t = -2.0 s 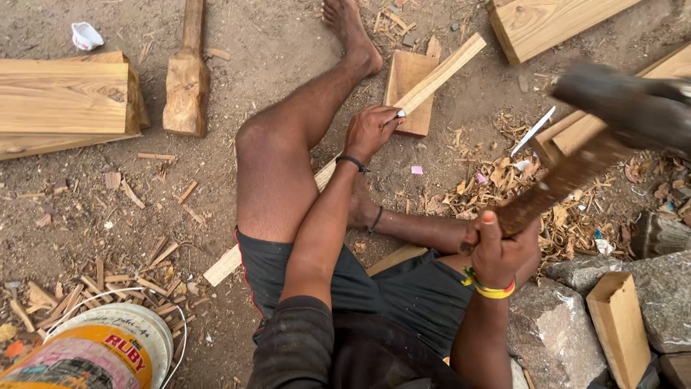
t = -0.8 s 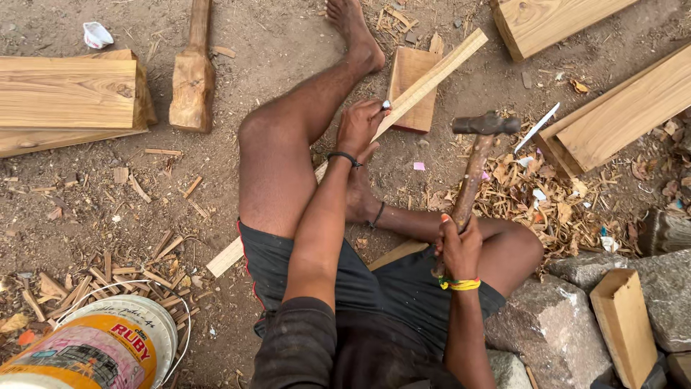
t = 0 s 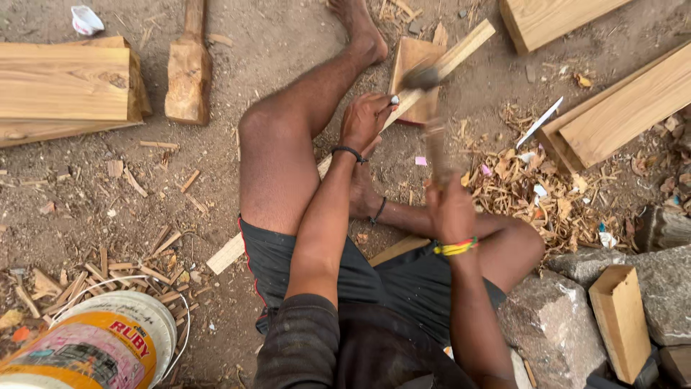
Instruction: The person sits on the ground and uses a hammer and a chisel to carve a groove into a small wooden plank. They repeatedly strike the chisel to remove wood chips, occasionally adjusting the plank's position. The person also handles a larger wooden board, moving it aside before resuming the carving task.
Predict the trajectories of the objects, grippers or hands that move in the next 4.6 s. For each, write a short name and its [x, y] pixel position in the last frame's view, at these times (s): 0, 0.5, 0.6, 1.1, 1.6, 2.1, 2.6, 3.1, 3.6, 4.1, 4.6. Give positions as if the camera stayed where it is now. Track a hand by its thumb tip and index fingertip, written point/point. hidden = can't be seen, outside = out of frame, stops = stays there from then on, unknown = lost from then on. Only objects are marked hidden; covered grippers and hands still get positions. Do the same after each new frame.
metal hammer with wooden handle: [435, 135] [570, 151] [615, 198] [429, 146] [607, 231] [434, 149] [603, 208] [431, 134] [612, 212] [431, 140] [604, 182]
left hand: [393, 108]/[393, 101] [393, 111]/[395, 106] [394, 112]/[395, 106] [391, 109]/[396, 104] [397, 113]/[395, 109] [394, 108]/[395, 106] [383, 100]/[382, 96] [382, 99]/[385, 96] [389, 107]/[384, 107] stops
right hand: [431, 182]/[459, 169] [490, 207]/[495, 204] [529, 212]/[538, 201] [428, 196]/[442, 196] [533, 233]/[540, 217] [425, 204]/[437, 204] [532, 213]/[543, 204] [427, 183]/[442, 180] [560, 213]/[569, 197] [435, 195]/[450, 192] [503, 216]/[517, 202]

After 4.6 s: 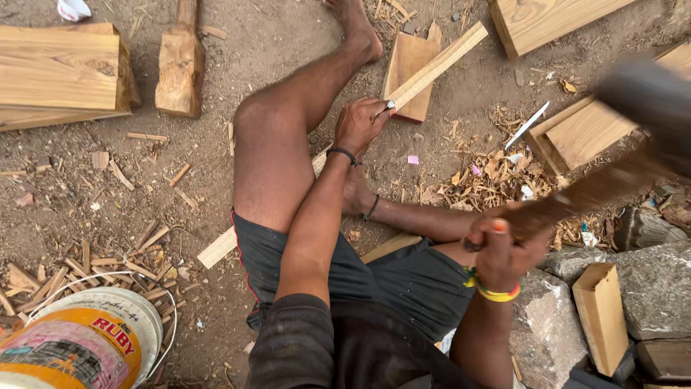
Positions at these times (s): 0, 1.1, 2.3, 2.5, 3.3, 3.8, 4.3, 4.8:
metal hammer with wooden handle: [599, 186] [589, 212] [435, 133] [450, 144] [541, 89] [508, 121] [577, 132] [479, 117]
small metal chisel: [387, 107] [374, 93] [380, 79] [366, 82] [377, 83] [396, 90] stops
long narrow wooden plank: [413, 86] [413, 86] [419, 49] [409, 69] [420, 58] stops
left hand: [392, 112]/[389, 107] [373, 100]/[369, 98] [384, 82]/[383, 77] [371, 86]/[373, 81] [383, 90]/[383, 87] [401, 92]/[400, 85] stops
right hand: [502, 218]/[515, 205] [526, 205]/[547, 198] [413, 130]/[417, 133] [426, 136]/[433, 136] [489, 129]/[493, 127] [460, 158]/[471, 150] [519, 139]/[533, 133] [448, 160]/[457, 159]

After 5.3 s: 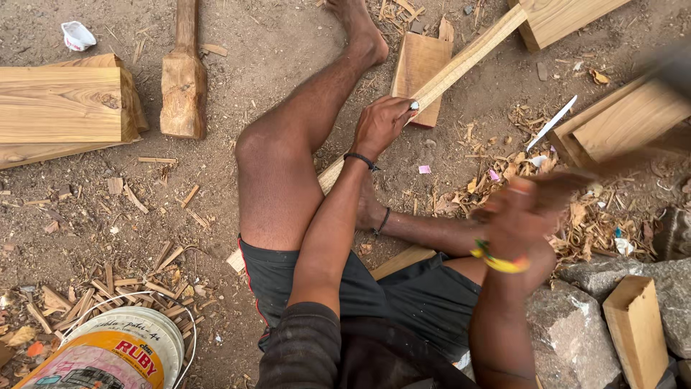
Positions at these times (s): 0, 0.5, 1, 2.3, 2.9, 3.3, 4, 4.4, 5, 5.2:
metal hammer with wooden handle: [594, 173] [490, 153] [584, 167] [485, 138] [606, 173] [572, 149] [627, 195] [529, 136] [555, 146] [613, 219]
small metal chisel: [410, 108] [410, 111] [417, 111] [397, 103] [396, 102] [403, 101] [402, 104] [407, 106] [390, 103] [391, 105]
left hand: [412, 114]/[414, 107] [410, 116]/[413, 109] [417, 119]/[419, 108] [398, 108]/[401, 97] [398, 107]/[399, 99] [398, 108]/[403, 98] [402, 109]/[404, 103] [407, 112]/[409, 102] [394, 108]/[395, 100] [395, 110]/[396, 102]
right hand: [523, 182]/[557, 174] [461, 200]/[471, 203] [504, 192]/[516, 184] [468, 190]/[479, 191] [509, 203]/[516, 196] [488, 175]/[497, 168] [530, 213]/[536, 208] [477, 184]/[496, 177] [492, 195]/[500, 191] [564, 206]/[574, 198]

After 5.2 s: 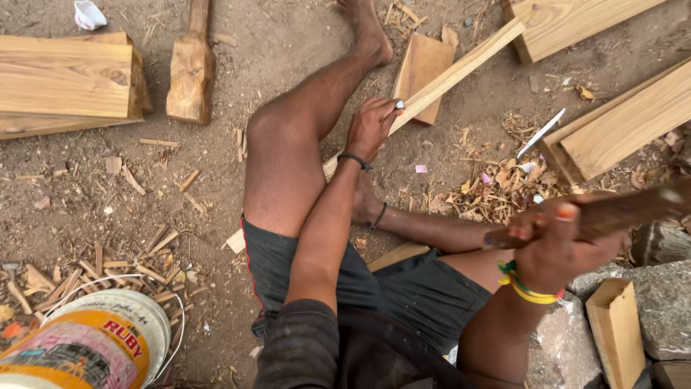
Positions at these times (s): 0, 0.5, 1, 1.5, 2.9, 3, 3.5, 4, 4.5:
metal hammer with wooden handle: [610, 214] [422, 163] [600, 209] [430, 154] [466, 185] [477, 184] [600, 209] [425, 146] [548, 152]
right hand: [564, 202]/[573, 195] [420, 206]/[431, 202] [526, 217]/[534, 211] [422, 205]/[434, 201] [443, 222]/[447, 231] [447, 224]/[450, 232] [533, 223]/[535, 210] [430, 184]/[445, 178] [483, 201]/[486, 196]

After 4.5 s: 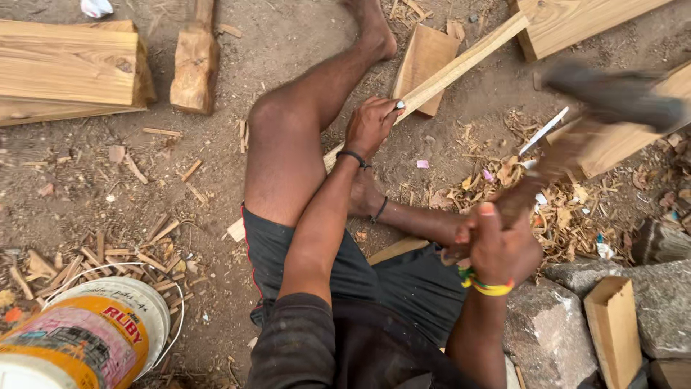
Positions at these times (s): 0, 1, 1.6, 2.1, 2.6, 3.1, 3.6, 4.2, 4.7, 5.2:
metal hammer with wooden handle: [556, 160] [530, 158] [441, 158] [478, 185] [510, 161] [486, 140] [579, 157] [443, 149] [609, 184] [440, 158]
right hand: [489, 205]/[491, 200] [482, 210]/[483, 210] [428, 203]/[436, 210] [446, 231]/[458, 225] [459, 210]/[469, 206] [452, 185]/[471, 179] [502, 189]/[511, 187] [429, 192]/[448, 183] [520, 206]/[528, 201] [429, 201]/[440, 204]

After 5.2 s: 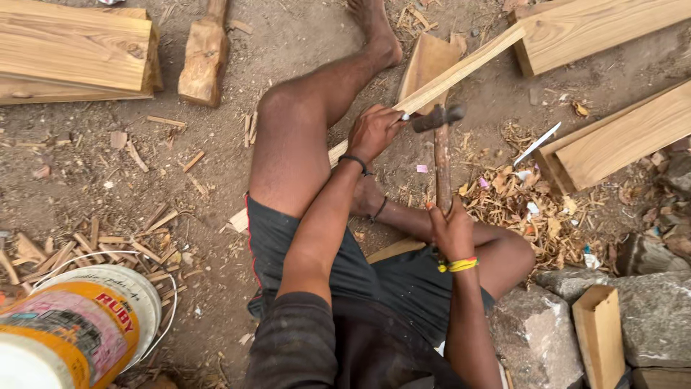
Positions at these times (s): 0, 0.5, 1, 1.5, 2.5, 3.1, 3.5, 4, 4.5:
metal hammer with wooden handle: [442, 162] [435, 195] [455, 177] [543, 146] [591, 149] [450, 156] [587, 171] [428, 154] [621, 184]
small metal chisel: [402, 119] [376, 100] [375, 95] [382, 100] [381, 109] [385, 102] [387, 109] [386, 105] [381, 98]
long narrow wooden plank: [419, 99] [404, 107] [402, 100] stops
left hand: [399, 123]/[401, 114] [380, 105]/[379, 100] [376, 97]/[377, 91] [384, 106]/[381, 103] [383, 114]/[384, 106] [389, 114]/[392, 105] [390, 115]/[390, 111] [387, 110]/[388, 103] [384, 103]/[383, 98]
right hand: [431, 205]/[442, 208] [421, 225]/[425, 227] [427, 223]/[430, 229] [474, 199]/[490, 199] [492, 184]/[532, 182] [435, 206]/[449, 210] [492, 207]/[510, 207] [425, 206]/[441, 202] [514, 211]/[530, 212]

